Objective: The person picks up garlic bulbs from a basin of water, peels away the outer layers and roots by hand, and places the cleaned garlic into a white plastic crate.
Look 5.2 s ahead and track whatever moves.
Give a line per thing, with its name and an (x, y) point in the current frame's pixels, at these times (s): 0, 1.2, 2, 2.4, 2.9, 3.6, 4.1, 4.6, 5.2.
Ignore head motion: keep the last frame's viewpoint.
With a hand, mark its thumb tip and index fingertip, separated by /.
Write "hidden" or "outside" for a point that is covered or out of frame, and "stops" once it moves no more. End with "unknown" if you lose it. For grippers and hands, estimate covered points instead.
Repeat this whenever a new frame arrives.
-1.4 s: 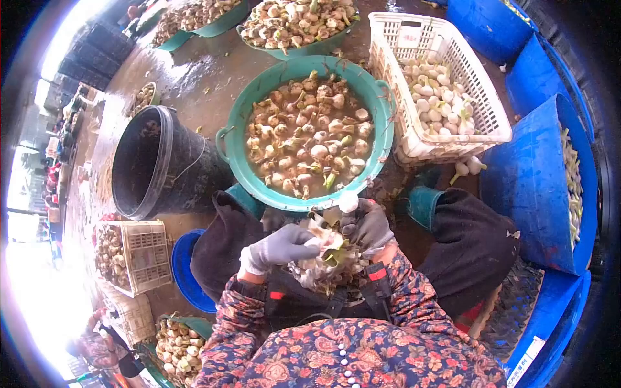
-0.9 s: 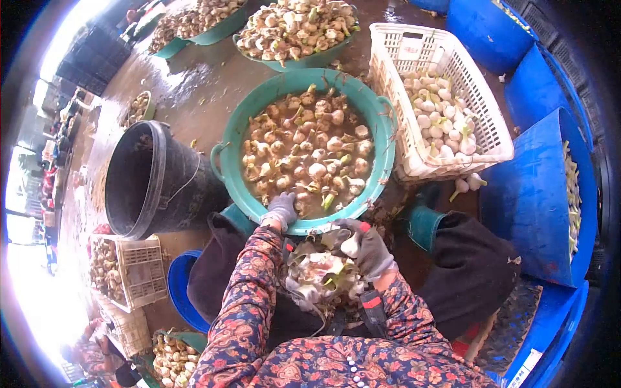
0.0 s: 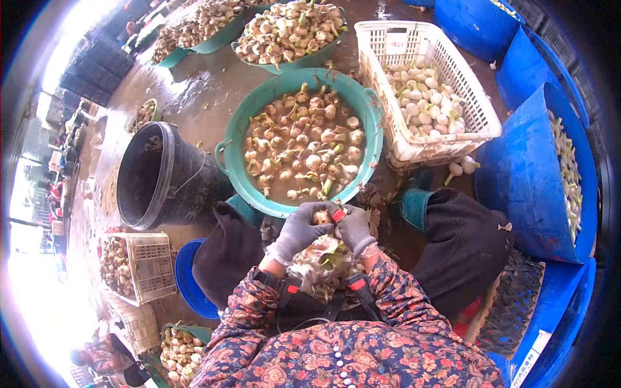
garlic bulb: hidden hidden (349, 223) (345, 226) (338, 230) (341, 228) stops
garlic bulb: (321, 217) (322, 225) (326, 223) (307, 217) (316, 218) (322, 209) (316, 211) (322, 208) (319, 205)
left hand: (333, 227)/(328, 205) (321, 229)/(323, 217) (292, 219)/(301, 217) (287, 217)/(299, 216) (287, 221)/(297, 220) (296, 232)/(294, 224) (308, 217)/(306, 217) (295, 221)/(287, 232) (316, 212)/(315, 215)
right hand: (330, 206)/(331, 216) (325, 219)/(325, 224) (338, 214)/(336, 209) (311, 230)/(316, 209) (335, 212)/(322, 211) (337, 213)/(327, 213) (324, 212)/(327, 213) (338, 202)/(336, 207) (329, 208)/(331, 208)

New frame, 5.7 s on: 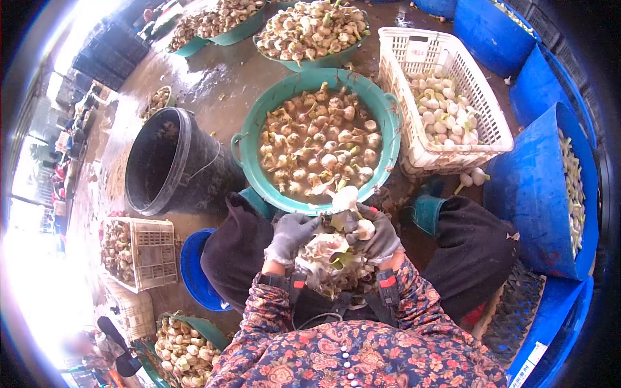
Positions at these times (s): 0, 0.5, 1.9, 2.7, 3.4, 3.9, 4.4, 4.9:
garlic bulb: (345, 199) (335, 213) hidden hidden hidden hidden hidden hidden
garlic bulb: hidden hidden (331, 210) (335, 230) (339, 225) (355, 216) (355, 223) (356, 231)
garlic bulb: hidden hidden hidden hidden hidden hidden (332, 192) (337, 220)
left hand: (319, 220)/(311, 225) (292, 193)/(303, 203) (346, 225)/(340, 207) (333, 231)/(330, 230) (329, 234)/(328, 229) (326, 243)/(319, 235) (341, 199)/(327, 190) (347, 238)/(342, 212)
right hand: (363, 216)/(349, 210) (347, 217)/(339, 214) (350, 200)/(339, 205) (337, 224)/(337, 225) (347, 210)/(346, 213) (364, 202)/(354, 207) (358, 198)/(357, 207) (344, 210)/(344, 217)

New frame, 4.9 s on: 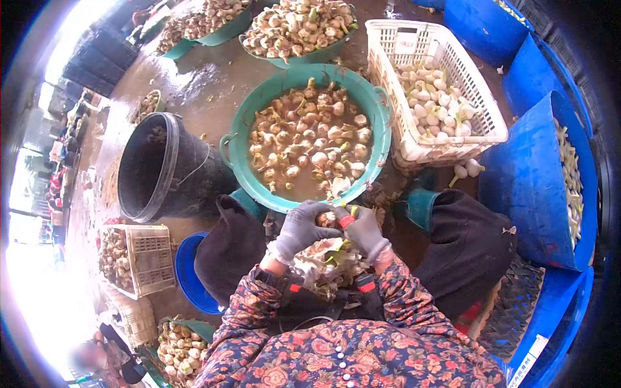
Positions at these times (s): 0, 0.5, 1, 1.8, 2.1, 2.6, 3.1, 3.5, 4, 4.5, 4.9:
garlic bulb: (348, 230) (349, 239) hidden hidden (344, 231) (345, 230) (347, 230) (375, 199) hidden hidden hidden
garlic bulb: (327, 219) (330, 220) (320, 224) (342, 211) (329, 215) (329, 215) (338, 206) (368, 174) hidden hidden hidden
garlic bulb: hidden hidden hidden hidden hidden hidden hidden hidden (340, 173) (338, 205) (340, 218)
left hand: (338, 237)/(333, 211) (331, 225)/(318, 189) (307, 214)/(316, 215) (304, 259)/(306, 263) (329, 221)/(319, 234) (317, 218)/(311, 228) (307, 226)/(296, 228) (324, 184)/(315, 179) (336, 192)/(332, 189) (337, 221)/(326, 206) (344, 227)/(326, 192)
right hand: (334, 209)/(334, 216) (345, 207)/(331, 209) (323, 237)/(318, 218) (349, 206)/(339, 208) (340, 209)/(336, 208) (342, 213)/(331, 210) (342, 214)/(335, 213) (386, 175)/(373, 175) (347, 183)/(349, 192) (341, 205)/(343, 217) (355, 199)/(331, 207)

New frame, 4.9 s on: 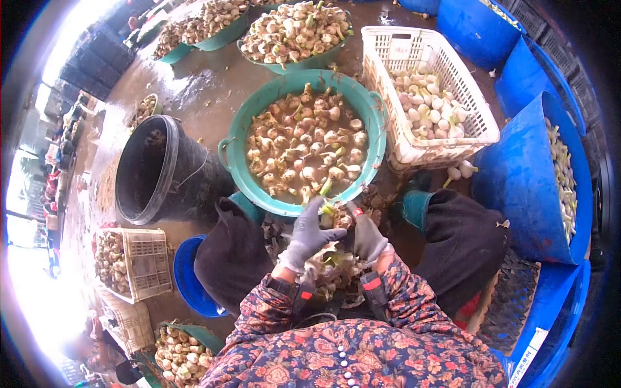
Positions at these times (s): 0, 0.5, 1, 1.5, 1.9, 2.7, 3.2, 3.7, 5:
garlic bulb: (339, 218) (334, 222) (332, 215) (339, 206) (348, 211) (336, 207) (296, 210) (347, 209) hidden
left hand: (343, 227)/(324, 193) (329, 223)/(331, 216) (312, 216)/(319, 212) (333, 246)/(323, 228) (341, 255)/(339, 254) (311, 209)/(315, 210) (281, 201)/(297, 201) (309, 181)/(309, 161) (348, 228)/(336, 194)
right hand: (353, 199)/(330, 208) (339, 218)/(327, 215) (342, 207)/(342, 208) (351, 202)/(352, 206) (359, 198)/(356, 207) (351, 200)/(343, 211) (332, 228)/(346, 214) (360, 199)/(347, 201) (356, 192)/(334, 200)

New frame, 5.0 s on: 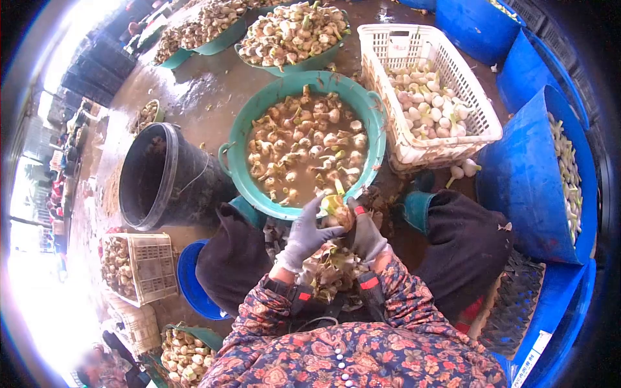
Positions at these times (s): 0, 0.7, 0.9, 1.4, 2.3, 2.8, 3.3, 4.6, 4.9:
large garlic bulb with green stem: (337, 214) (323, 214) (341, 208) (334, 219) (326, 216) (319, 217) (332, 224) (475, 136) (575, 169)
left hand: (345, 232)/(334, 199) (308, 211)/(315, 208) (325, 255)/(327, 253) (334, 224)/(327, 209) (335, 228)/(321, 201) (317, 222)/(319, 205) (324, 222)/(327, 216) (312, 200)/(308, 201) (299, 202)/(291, 193)
right hand: (354, 195)/(331, 204) (330, 213)/(333, 208) (356, 196)/(354, 199) (348, 204)/(345, 207) (341, 204)/(339, 217) (346, 206)/(340, 201) (341, 209)/(335, 207) (471, 173)/(456, 155) (380, 185)/(368, 196)

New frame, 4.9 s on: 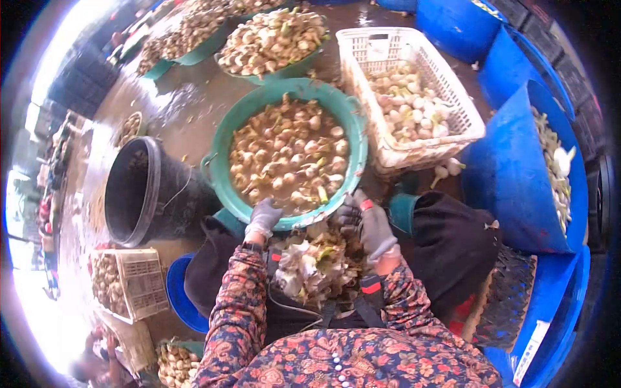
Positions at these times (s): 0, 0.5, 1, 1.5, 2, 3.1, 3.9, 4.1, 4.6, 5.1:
garlic bulb: hidden (309, 208) (312, 227) (315, 231) (305, 228) (325, 216) (337, 217) (458, 55) (498, 64) hidden
left hand: (283, 211)/(275, 202) (315, 206)/(312, 202) (321, 235)/(312, 216) (318, 239)/(313, 221) (290, 228)/(298, 225) (305, 216)/(305, 210) (291, 202)/(287, 198) (289, 191)/(291, 195) (331, 241)/(325, 217) (326, 241)/(313, 216)
right hand: (363, 191)/(352, 203) (330, 203)/(328, 216) (323, 213)/(322, 224) (328, 212)/(313, 225) (310, 240)/(305, 221) (340, 203)/(331, 206) (346, 200)/(349, 209) (429, 145)/(406, 158) (335, 213)/(337, 230) (337, 211)/(320, 220)

